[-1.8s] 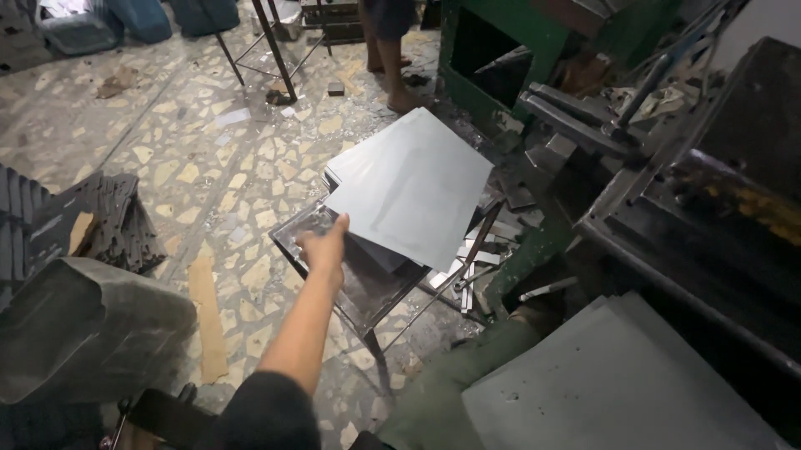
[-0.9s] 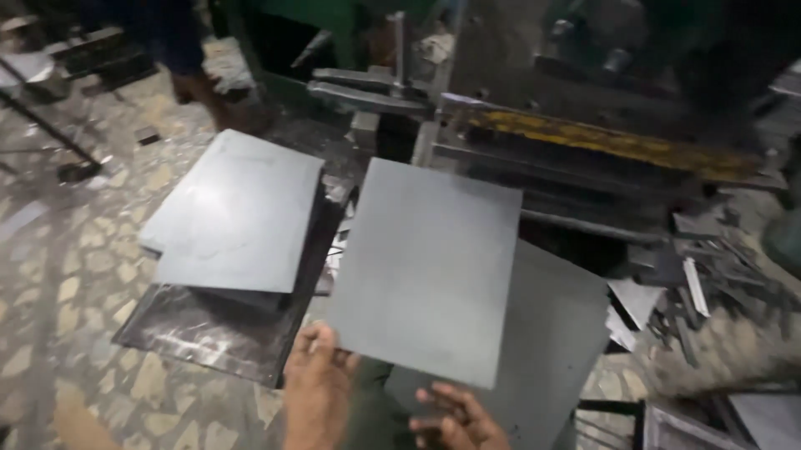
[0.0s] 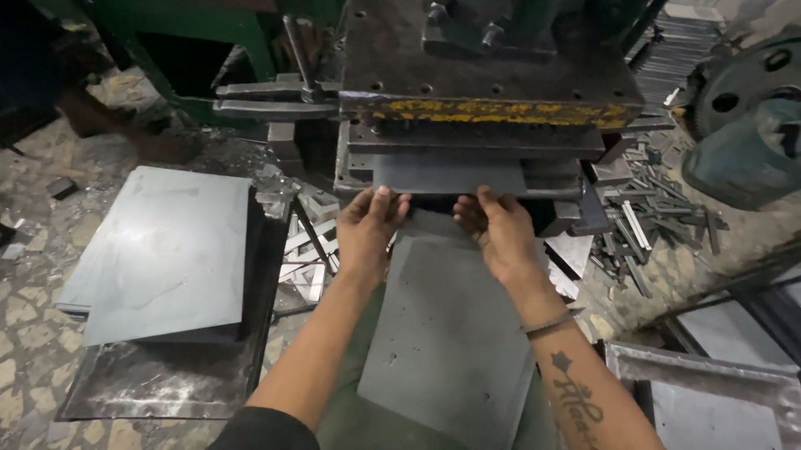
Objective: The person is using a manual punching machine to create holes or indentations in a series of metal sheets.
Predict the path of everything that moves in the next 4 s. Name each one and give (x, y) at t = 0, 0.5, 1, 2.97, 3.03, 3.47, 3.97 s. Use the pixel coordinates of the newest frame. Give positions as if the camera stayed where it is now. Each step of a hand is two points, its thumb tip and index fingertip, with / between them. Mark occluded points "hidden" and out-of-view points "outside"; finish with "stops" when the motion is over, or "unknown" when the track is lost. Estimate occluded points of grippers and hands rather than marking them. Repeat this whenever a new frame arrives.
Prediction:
grey metal sheet: (448, 172) (462, 175) (464, 175) (455, 338) stops
grey metal sheet: (173, 254) (173, 254) (173, 254) (173, 254) (173, 254) (147, 285) (206, 284)
left hand: (383, 189)/(392, 190) (397, 190)/(404, 195) (399, 193)/(408, 219) (352, 327)/(343, 323) (330, 298)/(322, 290) (101, 333)/(52, 344) (145, 418)/(155, 406)
right hand: (486, 189)/(482, 193) (498, 189)/(493, 197) (500, 193)/(485, 206) (478, 437)/(470, 449) (480, 431)/(469, 442) (479, 399)/(466, 414) (444, 404)/(434, 407)

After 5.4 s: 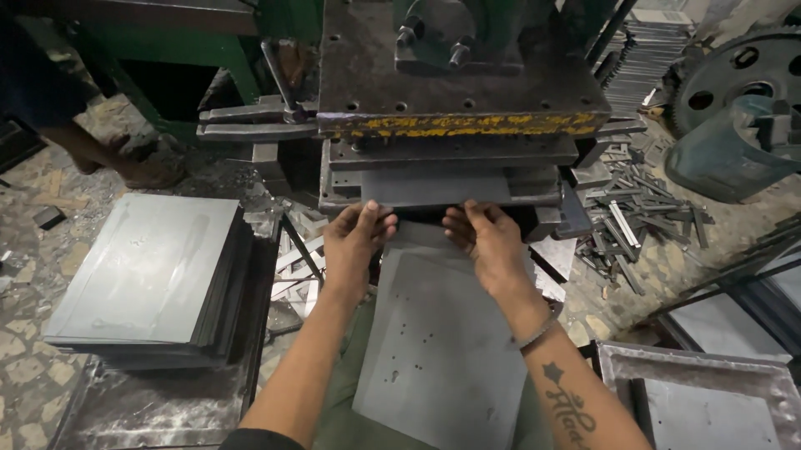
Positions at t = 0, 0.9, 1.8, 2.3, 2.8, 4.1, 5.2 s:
grey metal sheet: (436, 185) (445, 184) (451, 184) (452, 224) (455, 345) stops
grey metal sheet: (148, 266) (148, 266) (148, 266) (148, 266) (148, 266) (335, 288) (433, 183)
left hand: (371, 203)/(381, 209) (381, 205)/(389, 221) (382, 197)/(390, 212) (391, 288)/(396, 266) (316, 331)/(317, 314) (260, 363)/(263, 341) (378, 198)/(387, 207)
right hand: (473, 203)/(467, 207) (482, 204)/(474, 212) (481, 195)/(472, 203) (495, 282)/(484, 289) (478, 428)/(475, 432) (422, 399)/(410, 397) (461, 200)/(452, 203)

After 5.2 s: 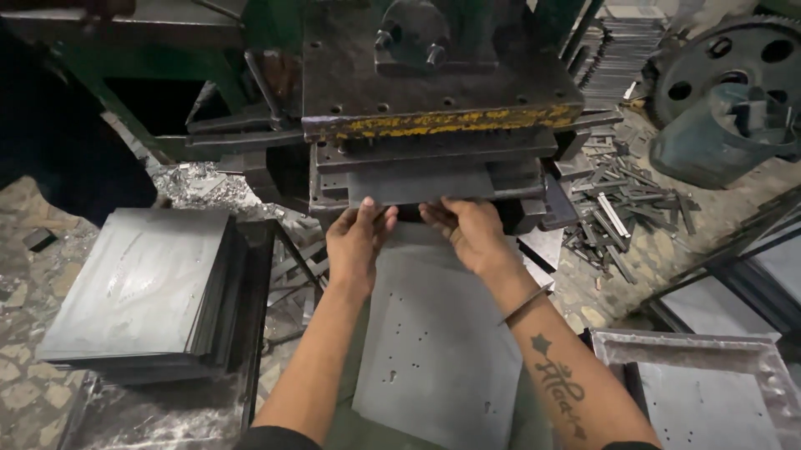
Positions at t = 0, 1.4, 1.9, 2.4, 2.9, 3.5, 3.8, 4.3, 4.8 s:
grey metal sheet: (419, 183) (430, 182) (432, 185) (447, 267) (447, 342) stops
grey metal sheet: (138, 283) (138, 283) (138, 283) (138, 283) (138, 283) (138, 283) (138, 282) (155, 288) (127, 324)
left hand: (368, 201)/(377, 209) (380, 198)/(394, 209) (381, 195)/(385, 202) (390, 356)/(397, 334) (203, 266)/(167, 250) (190, 309)/(152, 301) (130, 278)/(75, 292) (225, 308)/(192, 281) (51, 378)/(14, 414)
right hand: (449, 198)/(441, 202) (460, 192)/(452, 197) (462, 189)/(453, 194) (482, 361)/(471, 353) (478, 414)/(464, 424) (444, 412)/(434, 423) (450, 407)/(438, 418) (455, 413)/(446, 424) (450, 412)/(442, 424)

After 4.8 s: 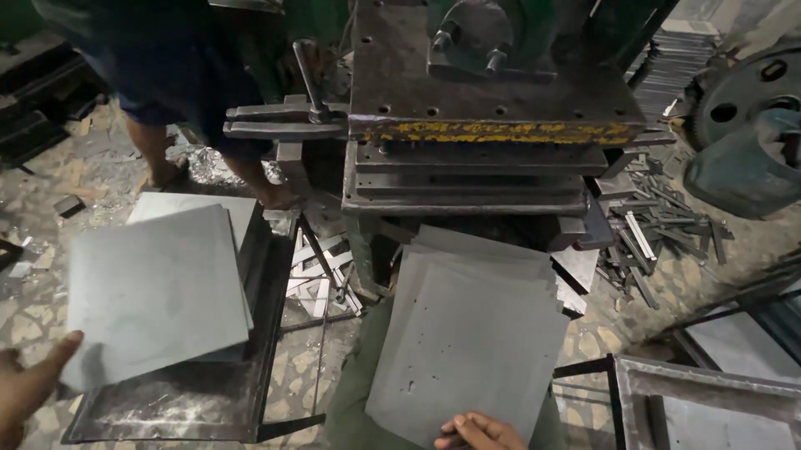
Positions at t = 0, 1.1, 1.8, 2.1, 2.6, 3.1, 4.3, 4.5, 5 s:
grey metal sheet: (153, 295) (152, 311) (114, 312) (136, 294) (139, 295) (139, 295) (139, 295) (139, 295) (154, 282)
left hand: (76, 339)/(37, 370) (45, 402)/(28, 391) (56, 402)/(85, 407) (40, 425)/(64, 414) (75, 408)/(86, 400) (39, 391)/(57, 379) (68, 428)/(76, 414) (66, 412)/(76, 409) (97, 373)/(100, 361)
right hand: (459, 419)/(450, 430) (463, 420)/(455, 430) (456, 414)/(449, 424) (450, 414)/(443, 423) (447, 417)/(439, 426) (446, 414)/(439, 423) (415, 303)/(400, 313) (408, 306)/(392, 317) (406, 318)/(392, 328)

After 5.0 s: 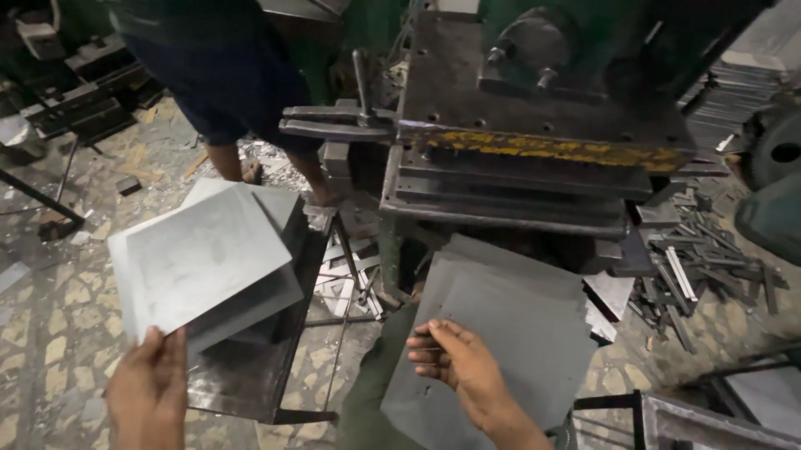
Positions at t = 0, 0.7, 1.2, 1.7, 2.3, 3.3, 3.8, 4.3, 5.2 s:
grey metal sheet: (203, 260) (457, 288) (504, 217) (501, 202) (524, 203) (525, 243) (514, 374) stops
grey metal sheet: (123, 275) (123, 275) (123, 275) (123, 275) (123, 275) (123, 275) (169, 264) (201, 257) (488, 284)
left hand: (149, 336)/(151, 325) (366, 364)/(364, 343) (442, 237)/(443, 245) (445, 208)/(443, 218) (464, 210)/(461, 224) (272, 274)/(263, 263) unknown
right hand: (438, 325)/(423, 334) (481, 377)/(466, 361) (529, 248)/(519, 250) (523, 216)/(515, 218) (542, 219)/(535, 217) (537, 297)/(526, 306) (516, 434)/(503, 431) (501, 428)/(484, 429) (524, 392)/(516, 375)

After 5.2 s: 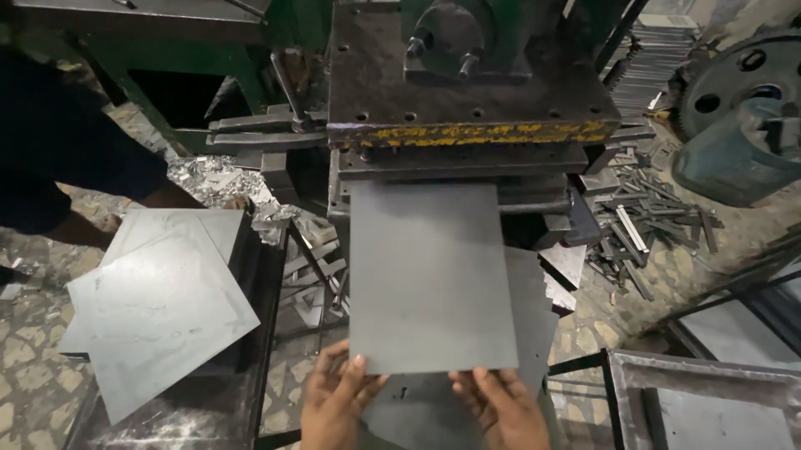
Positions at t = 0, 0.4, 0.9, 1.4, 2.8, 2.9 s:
grey metal sheet: (429, 275) (447, 215) (444, 194) (454, 193) (459, 243) (477, 309)
left hand: (355, 360)/(351, 347) (380, 250)/(382, 238) (384, 213)/(389, 218) (396, 212)/(400, 218) (315, 297)/(317, 293) (168, 347)/(134, 344)
right hand: (483, 370)/(476, 355) (491, 246)/(482, 239) (483, 206)/(477, 211) (497, 209)/(488, 210) (480, 291)/(464, 308) (506, 393)/(495, 384)

